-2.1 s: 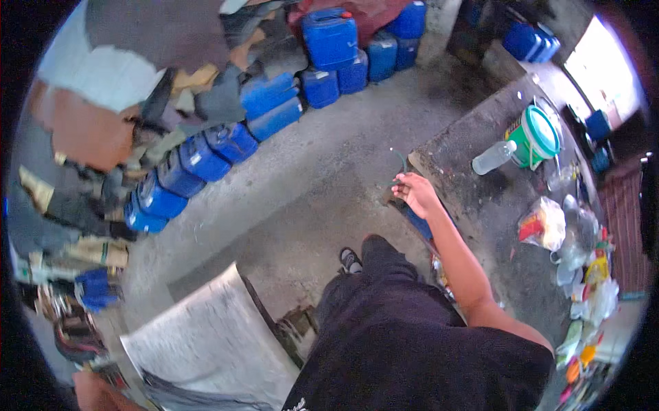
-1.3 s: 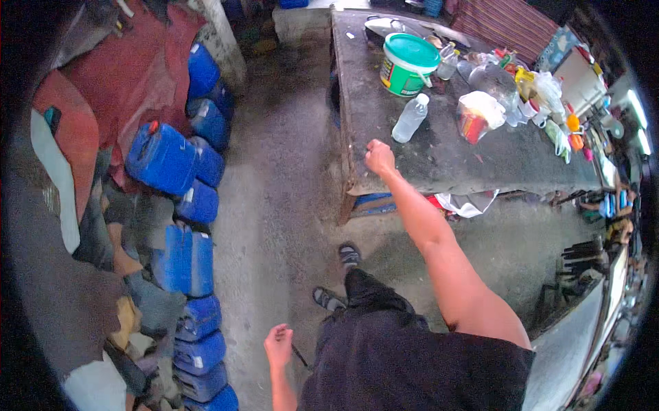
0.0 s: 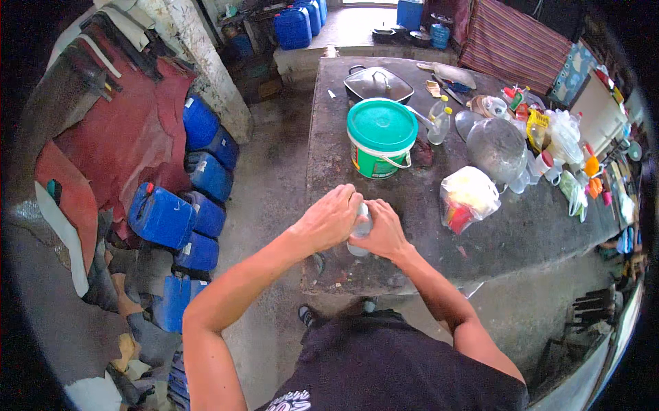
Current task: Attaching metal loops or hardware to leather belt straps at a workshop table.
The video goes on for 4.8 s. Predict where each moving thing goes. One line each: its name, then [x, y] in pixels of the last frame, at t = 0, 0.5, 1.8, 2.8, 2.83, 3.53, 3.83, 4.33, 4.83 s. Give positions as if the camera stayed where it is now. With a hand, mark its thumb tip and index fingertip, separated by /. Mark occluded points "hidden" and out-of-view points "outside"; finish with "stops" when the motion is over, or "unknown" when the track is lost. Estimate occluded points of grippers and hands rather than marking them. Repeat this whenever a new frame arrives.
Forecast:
clear plastic water bottle: [359, 230] [350, 248] hidden hidden hidden hidden hidden [329, 315] [365, 278]
small white bottle cap: [362, 209] hidden hidden hidden hidden hidden hidden [279, 272] hidden
left hand: [359, 220]/[356, 206] [352, 241]/[358, 221] [285, 317]/[295, 310] [290, 316]/[301, 308] [289, 316]/[300, 307] [291, 315]/[304, 309] [292, 313]/[304, 307] [281, 289]/[279, 261] [369, 282]/[357, 268]
right hand: [348, 236]/[359, 207] [334, 250]/[351, 213] unknown

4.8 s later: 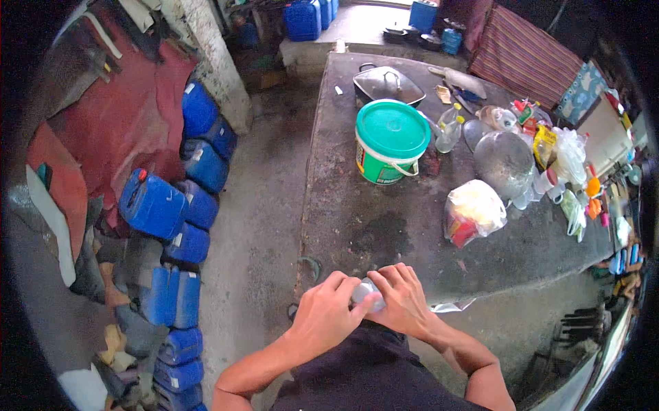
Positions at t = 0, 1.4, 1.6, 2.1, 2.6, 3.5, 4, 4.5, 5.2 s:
clear plastic water bottle: [368, 296] [378, 236] stops
curved green smoldering incense coil piece: [311, 266] [311, 266] [311, 266] [311, 266] [314, 222] [320, 157] [314, 148] [215, 235] [143, 318]
left hand: [372, 300]/[359, 284] [283, 376]/[280, 374] [287, 376]/[286, 374] [290, 376]/[291, 374] [242, 325]/[244, 323] [195, 334]/[195, 333] [211, 309]/[214, 310] [227, 301]/[235, 306] [248, 304]/[250, 305]
right hand: [363, 308]/[370, 275] [393, 251]/[416, 232] [353, 264]/[366, 255] [341, 255]/[351, 256] [329, 205]/[330, 205] [349, 174]/[353, 177] [343, 162]/[345, 160] [192, 202]/[194, 203] [154, 310]/[156, 310]

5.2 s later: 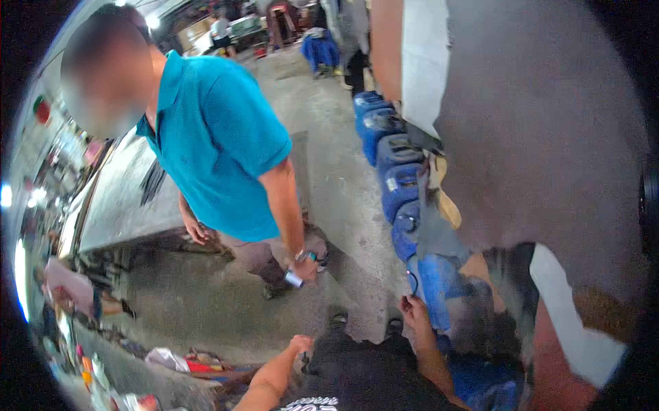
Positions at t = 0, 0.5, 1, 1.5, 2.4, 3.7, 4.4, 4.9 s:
curved green smoldering incense coil piece: [414, 282] [384, 247] [304, 198] [273, 132] [260, 79] [241, 69] [197, 74] [189, 80]
left hand: [314, 346]/[316, 343] [348, 322]/[344, 323] [312, 211]/[315, 214] [280, 148]/[283, 151] [265, 85]/[268, 88] [227, 70]/[229, 78] [207, 85]/[210, 87] [196, 92]/[198, 93]
right hand: [410, 296]/[409, 297] [387, 262]/[388, 263] [314, 207]/[316, 209] [328, 162]/[331, 163] [302, 101]/[307, 103] [244, 71]/[245, 73] [200, 74]/[200, 76] [191, 80]/[191, 82]

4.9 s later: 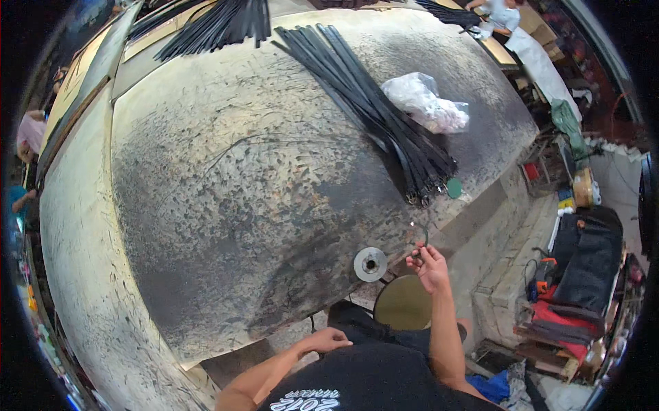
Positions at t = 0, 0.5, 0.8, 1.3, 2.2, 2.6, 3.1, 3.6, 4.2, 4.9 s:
curved green smoldering incense coil piece: [424, 234] [377, 210] [339, 224] [381, 232] [357, 268] [355, 270] [427, 197] [440, 190] [438, 199] [347, 223]
black leather belt with buckle: hidden hidden hidden hidden hidden hidden hidden [373, 126] [359, 156] [339, 199]
left hand: [350, 346]/[347, 346] [366, 346]/[367, 340] [384, 335]/[382, 329] [380, 350]/[380, 347] [358, 329]/[354, 331] [347, 327]/[346, 327] [406, 260]/[403, 261] [416, 177]/[410, 173] [346, 223]/[332, 215] [372, 284]/[343, 276]
right hand: [425, 249]/[418, 245] [386, 222]/[380, 221] [357, 227]/[349, 227] [385, 231]/[382, 232] [368, 263]/[365, 256] [367, 263]/[363, 254] [430, 201]/[427, 199] [441, 198]/[438, 194] [440, 196]/[434, 194] [358, 227]/[354, 224]

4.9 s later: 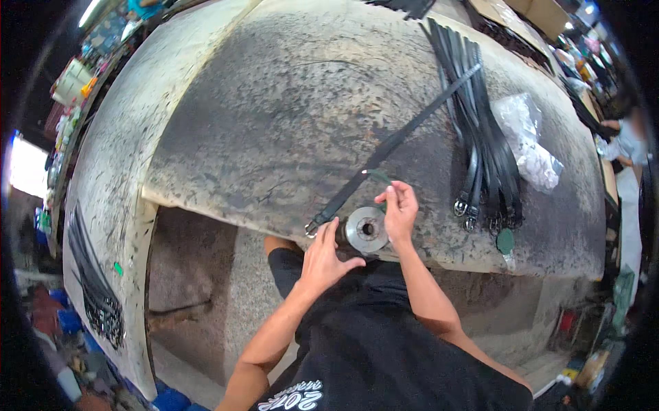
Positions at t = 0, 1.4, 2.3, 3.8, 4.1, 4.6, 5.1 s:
curved green smoldering incense coil piece: [380, 176] [381, 202] [364, 217] [370, 214] [399, 198] [392, 207] [362, 224]
black leather belt with buckle: [389, 146] [402, 159] [393, 168] [395, 168] [396, 167] [395, 168] [393, 171]
round silver metal disc base: [367, 229] [413, 229] stops
left hand: [357, 258]/[336, 223] [353, 235]/[338, 221] [340, 226]/[340, 227] [335, 227]/[334, 227] [359, 225]/[345, 217] [346, 241]/[348, 225] [337, 237]/[336, 233]
right hand: [388, 188]/[387, 183] [394, 213]/[392, 204] [377, 221]/[375, 215] [383, 221]/[381, 215] [412, 207]/[408, 200] [406, 213]/[402, 207] [376, 229]/[377, 225]

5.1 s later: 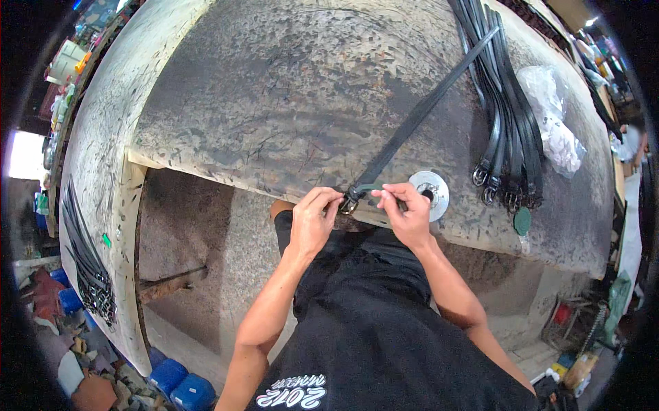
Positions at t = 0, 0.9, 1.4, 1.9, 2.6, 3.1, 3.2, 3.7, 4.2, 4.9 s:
curved green smoldering incense coil piece: [369, 187] [358, 192] [379, 186] [365, 197] [417, 211] [395, 166] [385, 165] [372, 185] [373, 177] [365, 177]
black leather belt with buckle: [407, 128] [405, 132] [408, 127] [407, 128] [415, 122] [424, 133] stops
left hand: [338, 201]/[337, 195] [336, 198]/[333, 195] [351, 206]/[353, 198] [344, 203]/[342, 198] [354, 201]/[344, 190] [358, 204]/[349, 192] [361, 200]/[353, 190] [349, 199]/[347, 195] [346, 194]/[341, 187] [344, 189]/[339, 190]
right hand: [385, 193]/[386, 188] [370, 200]/[374, 194] [393, 194]/[395, 189] [376, 205]/[380, 200] [429, 205]/[429, 204] [414, 171]/[411, 168] [403, 172]/[400, 167] [387, 187]/[384, 180] [387, 183]/[385, 178] [379, 178]/[377, 174]

